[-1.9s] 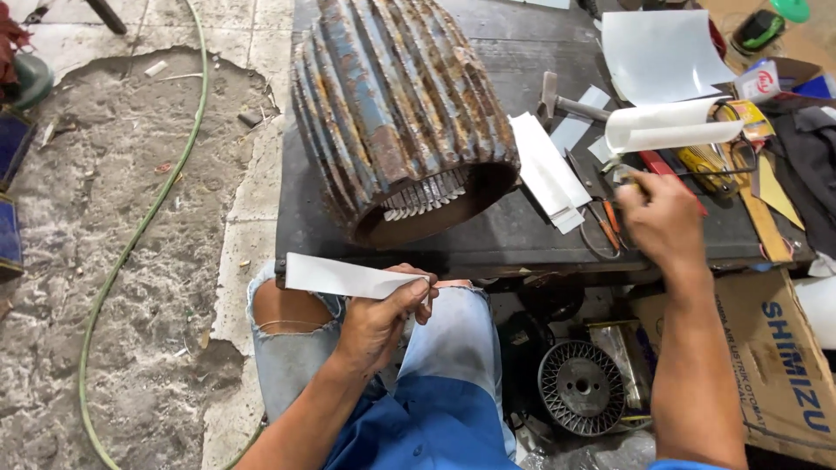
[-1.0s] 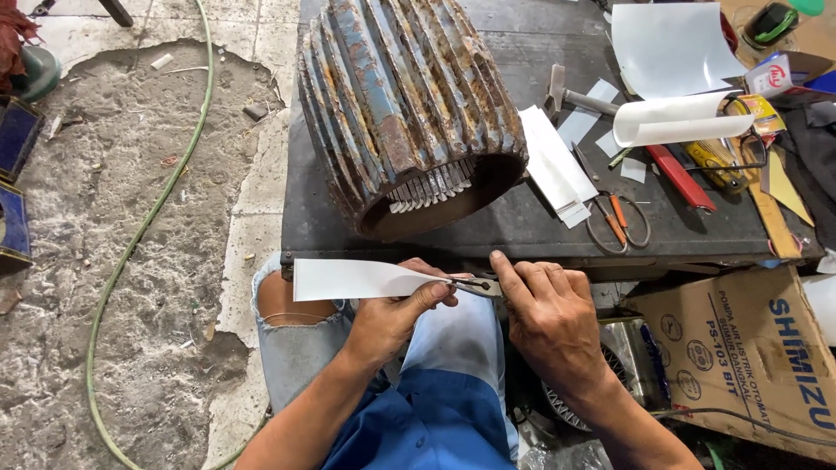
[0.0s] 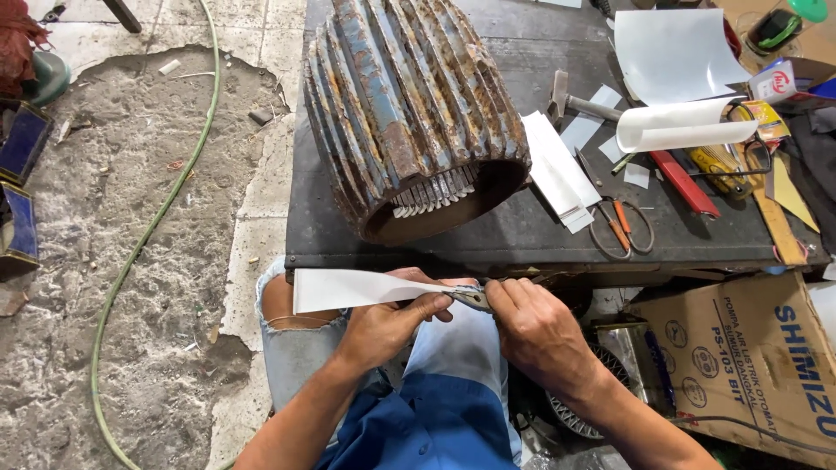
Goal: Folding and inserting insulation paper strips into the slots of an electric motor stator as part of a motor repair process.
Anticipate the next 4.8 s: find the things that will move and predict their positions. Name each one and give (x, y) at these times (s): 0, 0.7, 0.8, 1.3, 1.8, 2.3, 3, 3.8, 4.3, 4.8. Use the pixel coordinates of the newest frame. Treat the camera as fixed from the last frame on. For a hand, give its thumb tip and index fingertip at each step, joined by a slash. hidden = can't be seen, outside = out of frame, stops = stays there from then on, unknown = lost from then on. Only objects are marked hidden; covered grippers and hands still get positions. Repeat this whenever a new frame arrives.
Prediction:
yellow-handled pliers: (478, 299) (478, 292) (476, 293) (478, 294) (475, 295) (467, 293) (516, 284) (540, 289) (511, 275) (508, 272)
white insulation paper strip: (367, 289) (367, 272) (367, 275) (369, 293) (371, 270) (373, 277) (396, 273) (458, 343) (399, 332) (386, 280)
left hand: (448, 295)/(453, 296) (448, 289)/(455, 288) (449, 290)/(450, 292) (454, 291)/(453, 286) (448, 289)/(443, 304) (442, 274)/(445, 291) (459, 290)/(453, 315) (435, 324)/(438, 347) (445, 291)/(449, 267) (464, 294)/(453, 267)
right hand: (504, 302)/(491, 294) (508, 295)/(495, 294) (509, 295)/(491, 287) (505, 296)/(492, 288) (505, 298)/(489, 302) (480, 297)/(470, 283) (477, 295)/(476, 272) (497, 292)/(506, 266) (471, 273)/(485, 256) (460, 271)/(473, 257)

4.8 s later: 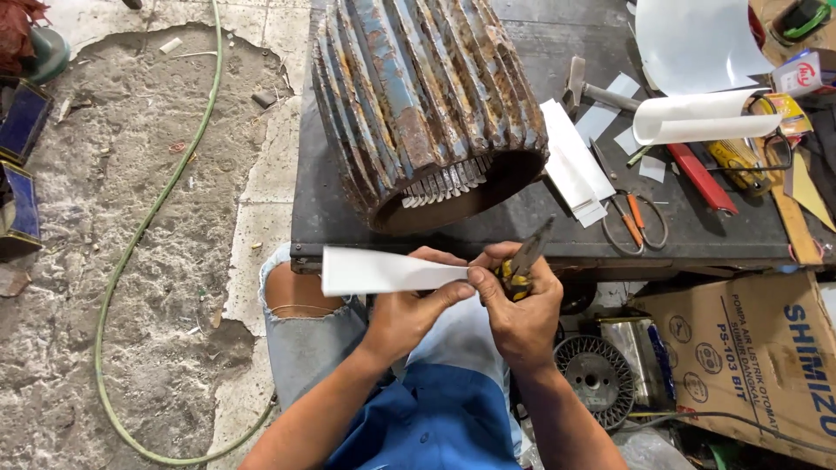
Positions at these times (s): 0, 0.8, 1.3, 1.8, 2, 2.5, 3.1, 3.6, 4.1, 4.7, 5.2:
yellow-handled pliers: (521, 266) (488, 274) (478, 287) (478, 286) (477, 287) (474, 287) (474, 284) (467, 281) (466, 282) (652, 174) (672, 194)
white insulation paper strip: (395, 272) (359, 257) (356, 263) (360, 267) (362, 260) (365, 267) (372, 258) (372, 267) (377, 284) (366, 263) (409, 275)
left hand: (474, 287)/(463, 259) (446, 269)/(444, 257) (448, 277)/(450, 266) (450, 279)/(451, 271) (447, 283)/(442, 268) (450, 277)/(447, 274) (451, 273)/(446, 281) (454, 255)/(461, 265) (444, 260)/(454, 252) (421, 277)/(440, 294) (438, 329)/(424, 347)
right hand: (471, 264)/(484, 249) (516, 271)/(498, 259) (496, 287)/(489, 284) (492, 290)/(487, 287) (498, 285)/(494, 287) (487, 287)/(483, 288) (491, 288)/(480, 280) (454, 288)/(458, 279) (451, 289)/(451, 276) (625, 181)/(653, 164) (488, 341)/(467, 317)

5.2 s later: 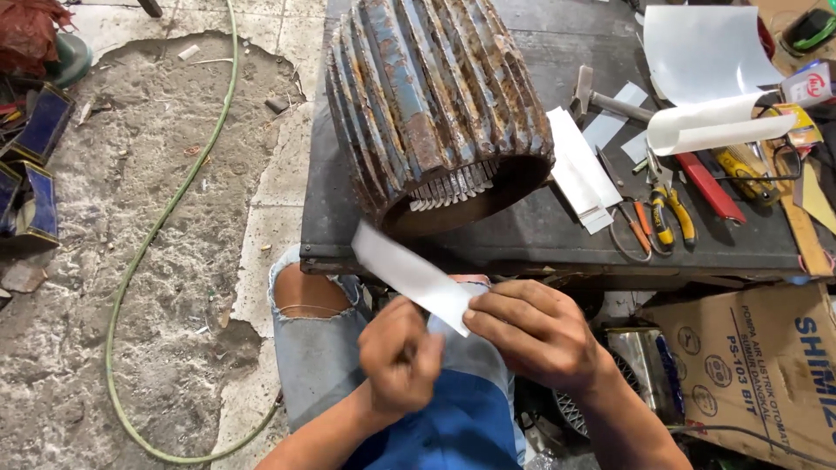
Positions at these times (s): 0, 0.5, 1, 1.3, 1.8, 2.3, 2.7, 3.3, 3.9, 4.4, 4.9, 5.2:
white insulation paper strip: (413, 277) (474, 313) (477, 308) (473, 291) (392, 267) (404, 283) (461, 289) (467, 306) (460, 288) (466, 285) (464, 301) (452, 290)
left hand: (441, 330)/(427, 348) (474, 337)/(477, 324) (469, 310)/(477, 311) (464, 294)/(472, 298) (332, 238)/(331, 238) (459, 288)/(475, 276) (459, 287)/(463, 281) (463, 304)/(464, 311) (443, 292)/(435, 294) (456, 293)/(446, 282) (449, 302)/(437, 286) (450, 291)/(434, 284)
right hand: (490, 342)/(469, 319) (483, 318)/(483, 314) (490, 313)/(484, 314) (473, 290)/(475, 299) (427, 313)/(432, 289) (471, 283)/(467, 282) (467, 289)/(459, 289) (468, 301)/(464, 305) (462, 301)/(483, 279) (455, 293)/(463, 272) (438, 309)/(448, 283) (441, 297)/(449, 275)

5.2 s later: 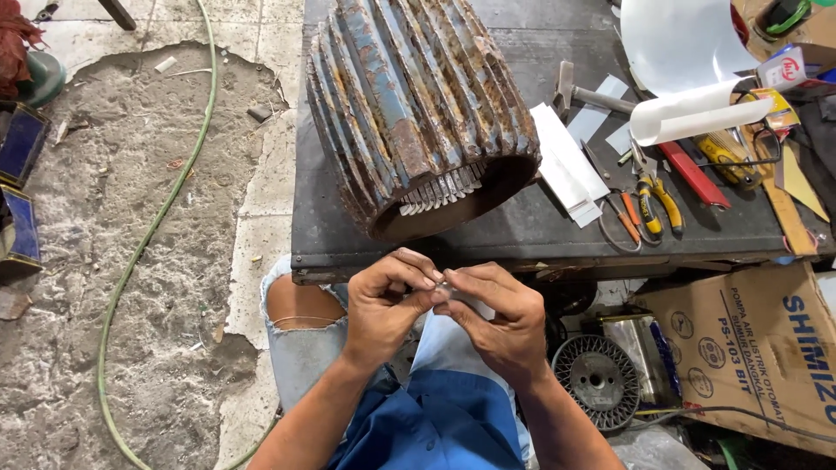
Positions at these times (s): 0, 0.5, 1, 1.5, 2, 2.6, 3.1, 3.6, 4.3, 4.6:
white insulation paper strip: (451, 292) (519, 216) (530, 215) (513, 211) (496, 207) (485, 194) (482, 188) (483, 189) (483, 189) hidden
left hand: (449, 294)/(433, 288) (407, 238)/(381, 208) (410, 234)/(383, 207) (411, 237)/(384, 210) (413, 237)/(384, 210) (414, 235)/(384, 208) (412, 234)/(385, 208) (405, 228)/(386, 209) (400, 223)/(387, 209) (395, 220)/(387, 207)
right hand: (441, 300)/(447, 278) (487, 193)/(484, 192) (485, 191)/(479, 182) (485, 193)/(482, 189) (492, 213)/(491, 205) (494, 217)/(494, 208) (489, 213)/(490, 203) (483, 206)/(483, 197) (490, 210)/(490, 204) (502, 198)/(497, 194)

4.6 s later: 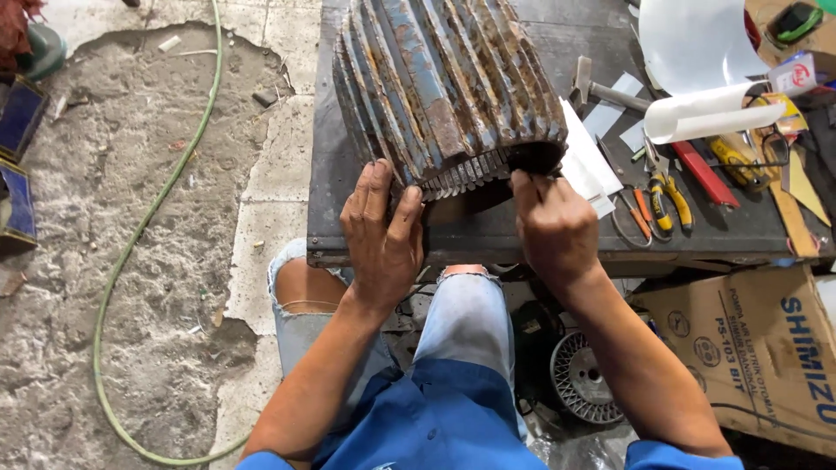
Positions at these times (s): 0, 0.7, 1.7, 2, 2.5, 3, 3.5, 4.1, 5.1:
rusty ribbed motor stator: (447, 99) (453, 100) (444, 80) (454, 78) (444, 97) (450, 58) (506, 79) (496, 90) (472, 92)
left hand: (419, 202)/(416, 186) (417, 204)/(408, 186) (331, 14)/outside outside (324, 29)/(337, 45) outside outside outside/(401, 42) (395, 127)/(382, 79)
right hand: (525, 185)/(520, 181) (529, 176)/(535, 171) (513, 167)/(542, 123) (524, 177)/(551, 131) (548, 151)/(543, 89) (538, 113)/(569, 54) (573, 182)/(601, 148) (587, 162)/(586, 132) (584, 195)/(588, 157)

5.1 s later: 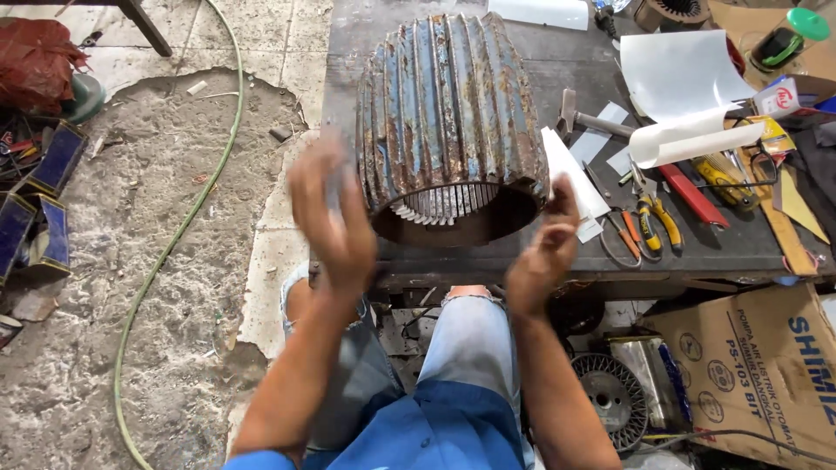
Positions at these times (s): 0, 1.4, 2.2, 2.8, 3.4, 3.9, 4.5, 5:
white insulation paper strip: hidden (580, 165) (635, 172) (454, 289) (455, 286) (440, 289) (451, 280) (450, 277)
left hand: (374, 161)/(363, 120) (472, 268)/(459, 209) (483, 260)/(457, 203) (451, 290)/(447, 282) (452, 288)/(457, 280) (446, 279)/(453, 276) (452, 279)/(456, 271) (453, 275)/(454, 269)
right hand: (556, 216)/(562, 181) (595, 188)/(601, 182) (651, 205)/(652, 208) (503, 287)/(502, 280) (464, 284)/(459, 280) (469, 283)/(458, 280) (460, 292)/(460, 280) (459, 290)/(456, 279)

